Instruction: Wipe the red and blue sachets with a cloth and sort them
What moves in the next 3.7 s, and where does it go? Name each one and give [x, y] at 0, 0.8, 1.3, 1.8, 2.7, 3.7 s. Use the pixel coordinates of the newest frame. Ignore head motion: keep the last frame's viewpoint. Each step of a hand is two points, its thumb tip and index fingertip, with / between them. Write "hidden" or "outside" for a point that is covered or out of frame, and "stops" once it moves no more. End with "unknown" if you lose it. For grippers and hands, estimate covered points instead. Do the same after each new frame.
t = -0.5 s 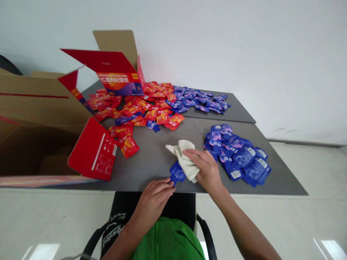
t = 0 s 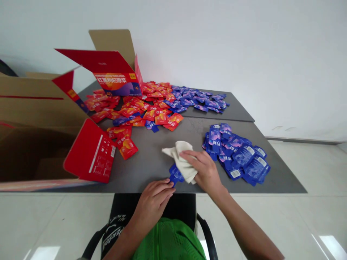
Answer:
white cloth: [183, 160] [184, 160] [181, 166] [174, 176] [205, 161] [221, 188]
blue sachet: [176, 172] [177, 172] [176, 174] [184, 163] [184, 166] [201, 147]
left hand: [171, 193]/[176, 190] [172, 193]/[176, 190] [171, 192]/[176, 190] [170, 192]/[176, 191] [173, 190]/[178, 186] [200, 141]/[193, 151]
right hand: [188, 163]/[179, 154] [188, 163]/[180, 154] [185, 168]/[176, 160] [180, 179]/[169, 172] [208, 162]/[206, 151] [222, 184]/[221, 176]

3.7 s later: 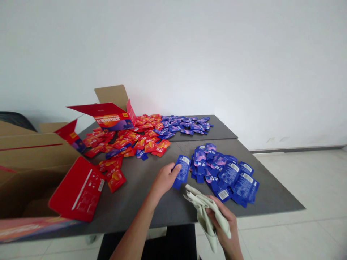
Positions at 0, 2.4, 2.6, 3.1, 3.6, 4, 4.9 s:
white cloth: [206, 213] [207, 210] [211, 211] [166, 197] [155, 184] [159, 176] [158, 177]
blue sachet: [182, 170] [208, 164] stops
red sachet: [115, 180] [142, 186] [151, 189] [146, 199] [144, 201] [147, 197] [146, 197]
left hand: [181, 164]/[176, 175] [149, 195]/[151, 179] [158, 217]/[162, 195] [148, 229]/[151, 213] [148, 227]/[152, 215] stops
right hand: [206, 208]/[205, 199] [208, 211]/[209, 202] [208, 208]/[210, 198] [166, 200]/[162, 187] [158, 187]/[151, 177] [163, 177]/[155, 170] [160, 180]/[152, 173]

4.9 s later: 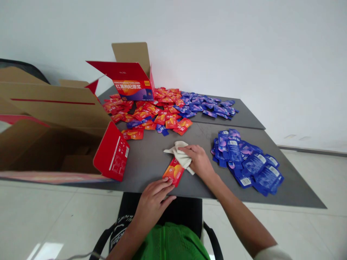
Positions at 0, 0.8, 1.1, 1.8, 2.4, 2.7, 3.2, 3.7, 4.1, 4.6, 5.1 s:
white cloth: [182, 155] [168, 177] [186, 153] [168, 177] [167, 177] [181, 154] [179, 160] [211, 165] [213, 171] [213, 172] [189, 175]
red sachet: [174, 171] [179, 162] [175, 171] [179, 162] [179, 162] [174, 172] [172, 175] [179, 168] [180, 169] [191, 172] [181, 178]
left hand: [175, 195]/[176, 187] [174, 194]/[174, 189] [175, 195]/[175, 187] [174, 194]/[173, 190] [173, 193]/[173, 191] [175, 194]/[175, 187] [175, 195]/[175, 187] [180, 166]/[178, 157] [188, 166]/[187, 157] [182, 187]/[187, 187] [177, 201]/[182, 189]
right hand: [184, 158]/[177, 151] [173, 179]/[163, 174] [187, 155]/[181, 147] [174, 179]/[163, 172] [172, 180]/[161, 175] [185, 155]/[177, 147] [183, 163]/[174, 156] [213, 165]/[214, 155] [215, 171]/[218, 161] [214, 171]/[217, 162] [191, 177]/[188, 166]

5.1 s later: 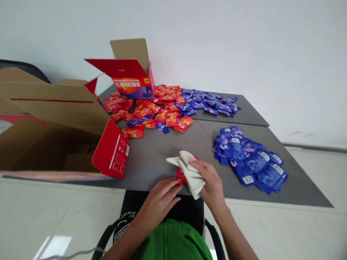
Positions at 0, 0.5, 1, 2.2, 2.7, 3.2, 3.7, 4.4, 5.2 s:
white cloth: [190, 172] [192, 166] [198, 161] [185, 170] [200, 158] [205, 155] [194, 160] [220, 170] [220, 171]
red sachet: [182, 176] [183, 174] [186, 172] [181, 181] [188, 169] [190, 168] [186, 172] [193, 164] [154, 150]
left hand: [178, 198]/[183, 186] [178, 195]/[183, 187] [178, 194]/[184, 187] [179, 194]/[184, 190] [179, 194]/[184, 188] [179, 193]/[184, 188] [179, 194]/[184, 188] [192, 175]/[186, 162] [152, 152]/[153, 162]
right hand: [192, 174]/[189, 163] [197, 169]/[192, 156] [200, 161]/[197, 150] [191, 172]/[183, 160] [203, 159]/[198, 149] [209, 156]/[203, 146] [199, 164]/[192, 154] [223, 172]/[228, 162] [222, 172]/[227, 162]

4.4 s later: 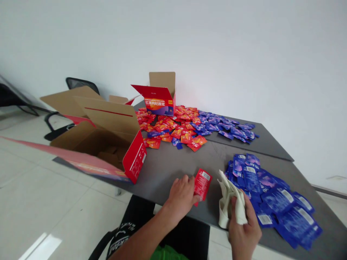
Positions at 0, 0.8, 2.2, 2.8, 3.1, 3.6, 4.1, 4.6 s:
red sachet: [202, 185] [167, 162] stops
blue sachet: [177, 143] [177, 143] [177, 143] hidden hidden hidden [184, 146] [197, 188]
left hand: [199, 197]/[195, 182] [165, 164]/[163, 173] [184, 147]/[176, 140] unknown
right hand: [234, 201]/[240, 192] [233, 201]/[239, 192] [228, 202]/[231, 191] [228, 202]/[229, 190] [230, 202]/[230, 189] [229, 201]/[230, 188] [229, 200]/[230, 188] [240, 202]/[245, 193]

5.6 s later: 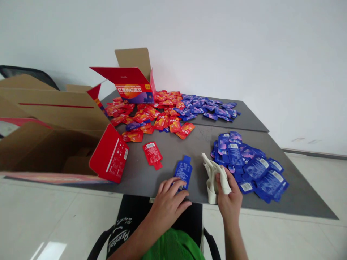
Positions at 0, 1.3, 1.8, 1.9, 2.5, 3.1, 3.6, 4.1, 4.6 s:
white cloth: [215, 177] [183, 168] [184, 168] [192, 156] [193, 158] [183, 173] [184, 170] [187, 167] [191, 160]
blue sachet: [183, 174] [178, 181] [178, 181] [181, 175] [181, 176] [175, 181] [177, 181] [179, 180] [180, 176]
left hand: [190, 202]/[189, 196] [176, 199]/[182, 195] stops
right hand: [218, 176]/[221, 168] [187, 171]/[180, 163] [189, 174]/[181, 164] [195, 162]/[188, 153] [196, 163]/[189, 152] [191, 176]/[181, 165] [191, 174]/[181, 162] [192, 172]/[183, 160] [194, 164]/[186, 153]

